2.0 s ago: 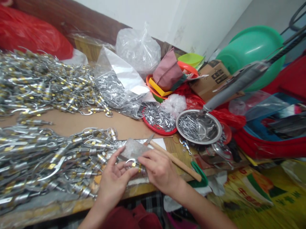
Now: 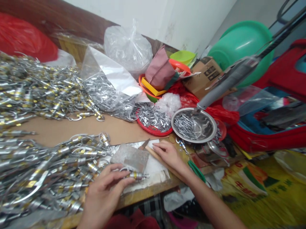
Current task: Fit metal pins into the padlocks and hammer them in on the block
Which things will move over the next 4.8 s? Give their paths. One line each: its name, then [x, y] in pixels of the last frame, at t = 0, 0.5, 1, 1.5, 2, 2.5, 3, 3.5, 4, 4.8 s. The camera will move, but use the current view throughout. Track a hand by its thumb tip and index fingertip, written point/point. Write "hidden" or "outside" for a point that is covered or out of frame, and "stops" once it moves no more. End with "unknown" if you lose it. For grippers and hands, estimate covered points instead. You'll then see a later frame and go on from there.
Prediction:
silver and brass padlock: [134, 175] [134, 170] [133, 173] [133, 173] [129, 171] [132, 173] [128, 176] [129, 175] [129, 174] [133, 176]
left hand: [131, 175]/[131, 175] [129, 171]/[133, 169] [129, 175]/[133, 174] [128, 175]/[131, 169] [129, 174]/[131, 164] [128, 175]/[131, 168] [124, 177]/[123, 162] [124, 176]/[129, 175] [125, 176]/[126, 175] [132, 178]/[121, 161]
right hand: [155, 145]/[152, 143] [156, 127]/[154, 122] [157, 125]/[155, 124] [153, 125]/[152, 127] [135, 167]/[132, 173] [136, 164]/[132, 168] [137, 162]/[129, 167] [136, 176]/[135, 167] [142, 182]/[130, 181] [155, 136]/[149, 135]

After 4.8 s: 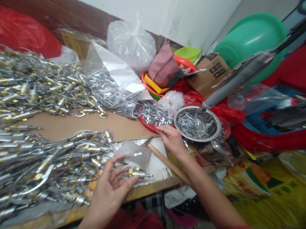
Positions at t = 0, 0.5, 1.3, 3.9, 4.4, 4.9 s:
silver and brass padlock: [136, 173] [134, 168] [129, 169] hidden [60, 142] [60, 142]
silver and brass padlock: [100, 110] [100, 110] [100, 110] [100, 110] [128, 144] [123, 167]
left hand: [135, 174]/[124, 157] [135, 171]/[119, 162] [134, 173]/[118, 163] [105, 114]/[105, 114] [126, 142]/[126, 133] [129, 170]/[131, 158]
right hand: [158, 134]/[152, 132] [157, 122]/[153, 121] [139, 166]/[130, 169] [135, 150]/[132, 146] [143, 143]/[139, 144] [133, 167]/[122, 171]

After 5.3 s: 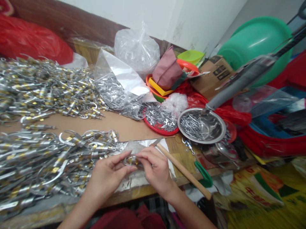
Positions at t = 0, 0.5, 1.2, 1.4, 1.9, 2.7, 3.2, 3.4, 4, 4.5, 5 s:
wooden-handled hammer: [181, 168] [181, 168] [181, 168] [181, 168] [181, 168] [181, 168] [181, 168] [181, 168] [181, 168] [173, 160] [176, 176]
silver and brass padlock: [131, 160] [131, 158] [136, 162] [134, 166] [137, 168] [138, 168] [138, 167] [134, 166] [133, 166] [136, 167] [137, 169]
left hand: [135, 165]/[130, 151] [131, 163]/[132, 154] [131, 162]/[132, 164] [130, 165]/[132, 166] [137, 169]/[127, 149] [138, 165]/[123, 147] [138, 166]/[120, 148] stops
right hand: [142, 157]/[133, 158] [138, 160]/[132, 164] [145, 170]/[134, 170] [145, 168]/[135, 168] [140, 170]/[140, 168] [163, 126]/[159, 124] [148, 151]/[145, 148] [140, 161]/[129, 155] [135, 160]/[127, 150] [169, 159]/[167, 152] [167, 173]/[153, 160]

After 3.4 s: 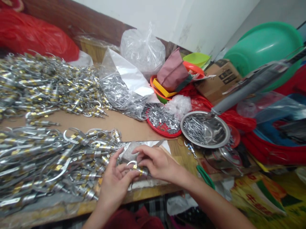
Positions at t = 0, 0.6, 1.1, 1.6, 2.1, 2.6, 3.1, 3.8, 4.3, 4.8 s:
wooden-handled hammer: [165, 150] [165, 150] [176, 162] [181, 180] [177, 162] [175, 159] stops
left hand: [140, 168]/[123, 149] [139, 169]/[122, 149] [140, 169]/[123, 149] [140, 169]/[122, 149] [138, 169]/[135, 163] [136, 166]/[136, 165] [136, 165]/[133, 153] [133, 169]/[139, 168] [138, 173]/[138, 176] [142, 177]/[135, 157]
right hand: [143, 163]/[133, 156] [138, 162]/[130, 151] [171, 161]/[169, 154] [170, 176]/[157, 162] [169, 159]/[166, 149] [162, 125]/[159, 126] [147, 146]/[145, 146] [139, 166]/[137, 169] [153, 182]/[143, 179] [143, 176]/[143, 171]

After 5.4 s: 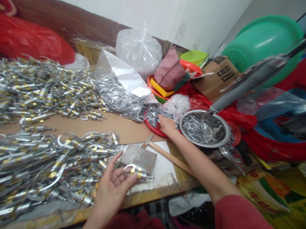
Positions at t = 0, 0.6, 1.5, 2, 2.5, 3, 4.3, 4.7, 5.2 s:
left hand: [138, 173]/[122, 153] [137, 173]/[122, 153] [136, 174]/[121, 153] [136, 174]/[122, 153] [136, 174]/[122, 154] [136, 174]/[122, 153] [136, 176]/[136, 174] [136, 173]/[139, 171] [135, 172]/[138, 168]
right hand: [160, 125]/[158, 118] [148, 158]/[146, 162] [160, 155]/[157, 151] [141, 161]/[136, 164] [138, 167]/[134, 170] [166, 156]/[165, 147] [167, 149]/[164, 147] [158, 128]/[157, 120] [167, 129]/[163, 128]

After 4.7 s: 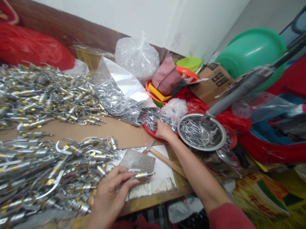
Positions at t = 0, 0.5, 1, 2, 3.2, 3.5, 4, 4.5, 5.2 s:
silver and brass padlock: [140, 175] [140, 173] [140, 173] [140, 174] [136, 176] [134, 179] [136, 181] [136, 178] [131, 177]
left hand: [135, 178]/[138, 176] [134, 177]/[137, 173] [133, 175]/[136, 175] [133, 175]/[136, 174] [131, 179]/[133, 180] [135, 183]/[129, 165] [138, 181]/[123, 160] stops
right hand: [157, 131]/[155, 124] [165, 133]/[162, 132] [157, 129]/[156, 127] [160, 130]/[157, 130] [147, 184]/[136, 182] [139, 187]/[135, 183] [166, 129]/[158, 123] [156, 138]/[151, 139] [141, 182]/[132, 178]

